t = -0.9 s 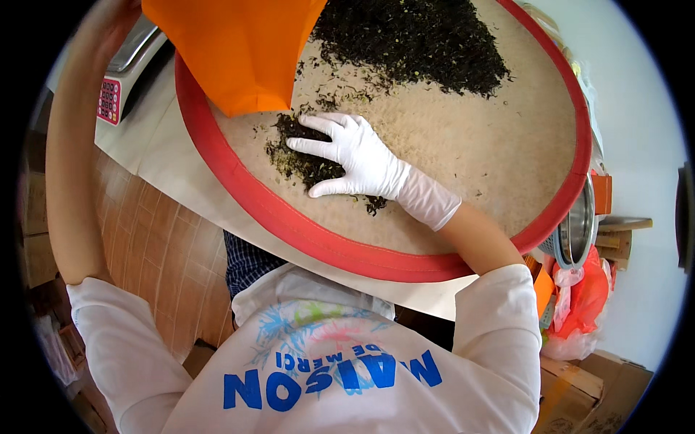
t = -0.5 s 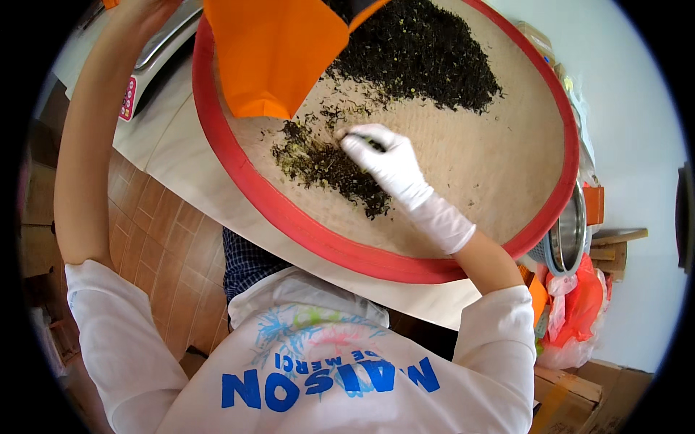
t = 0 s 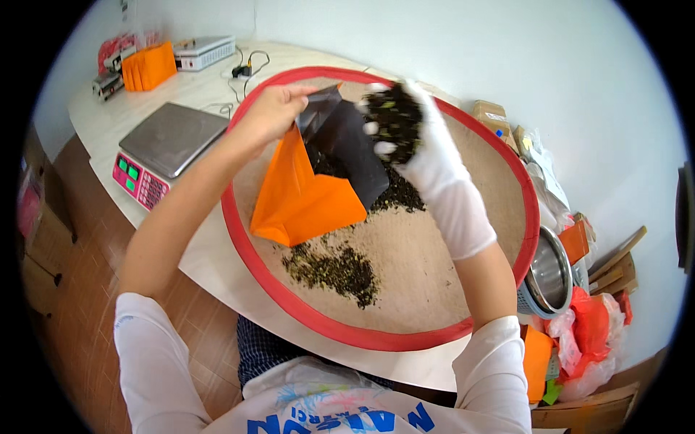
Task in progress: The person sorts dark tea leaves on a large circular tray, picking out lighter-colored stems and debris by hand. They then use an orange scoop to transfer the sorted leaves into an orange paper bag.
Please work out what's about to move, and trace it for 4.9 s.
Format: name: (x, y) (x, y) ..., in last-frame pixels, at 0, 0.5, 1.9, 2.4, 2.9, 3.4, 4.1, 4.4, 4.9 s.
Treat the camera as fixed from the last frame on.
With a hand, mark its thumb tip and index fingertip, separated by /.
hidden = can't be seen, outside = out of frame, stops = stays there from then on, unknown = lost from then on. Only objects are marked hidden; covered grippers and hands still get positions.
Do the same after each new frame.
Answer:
orange paper bag: (309, 179) (306, 173) (260, 184) (261, 186) (264, 170) (303, 171) (292, 164) (280, 139) (189, 96)
small pile of tea leaves: (331, 271) (331, 271) (293, 266) (286, 264) (316, 263) stops
handful of dark tea leaves: hidden hidden hidden hidden (329, 239) (340, 107) hidden hidden hidden
left hand: (304, 99)/(318, 92) (267, 92)/(275, 86) (209, 84)/(213, 72) (220, 90)/(223, 74) (188, 90)/(201, 79) (282, 90)/(298, 82) (264, 85)/(277, 75) (240, 59)/(255, 49) (153, 52)/(154, 50)
right hand: (402, 84)/(371, 94) (371, 102)/(346, 104) (297, 262)/(288, 242) (275, 282)/(274, 254) (322, 218)/(323, 232) (331, 69)/(320, 89) (286, 115)/(284, 108) (385, 36)/(344, 60) (376, 143)/(354, 160)

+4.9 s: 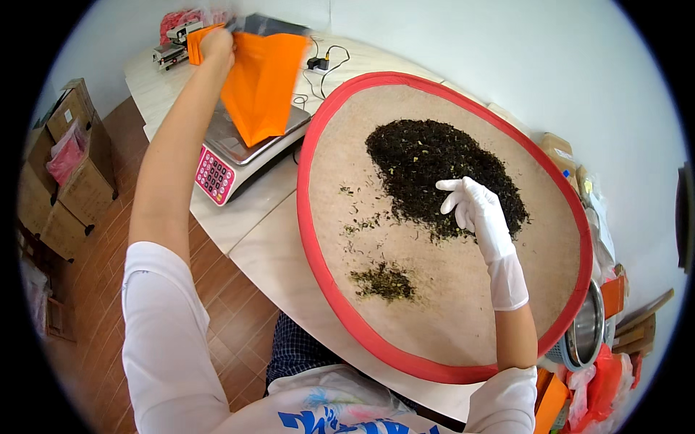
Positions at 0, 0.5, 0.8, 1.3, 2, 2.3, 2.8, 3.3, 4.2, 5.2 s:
orange paper bag: (261, 81) (249, 91) (243, 92) (243, 92) (243, 92) (234, 89) (250, 94) (230, 55) (228, 41) (228, 41)
small pile of tea leaves: (382, 282) (382, 282) (382, 282) (349, 244) hidden hidden hidden hidden hidden (372, 273)
left hand: (223, 28)/(225, 27) (196, 74)/(197, 68) (247, 212)/(257, 206) (260, 223)/(269, 218) (263, 222)/(265, 216) (277, 242)/(279, 236) (128, 337)/(130, 341) (113, 255)/(117, 258) (101, 265)/(106, 268) (189, 314)/(192, 313)
right hand: (468, 175)/(442, 188) (438, 231)/(428, 227) (433, 288)/(438, 268) (352, 256)/(351, 228) (302, 104)/(334, 69) (263, 66)/(305, 16) (281, 71)/(300, 70) (250, 41)/(250, 45) (223, 85)/(227, 87) (461, 314)/(475, 304)

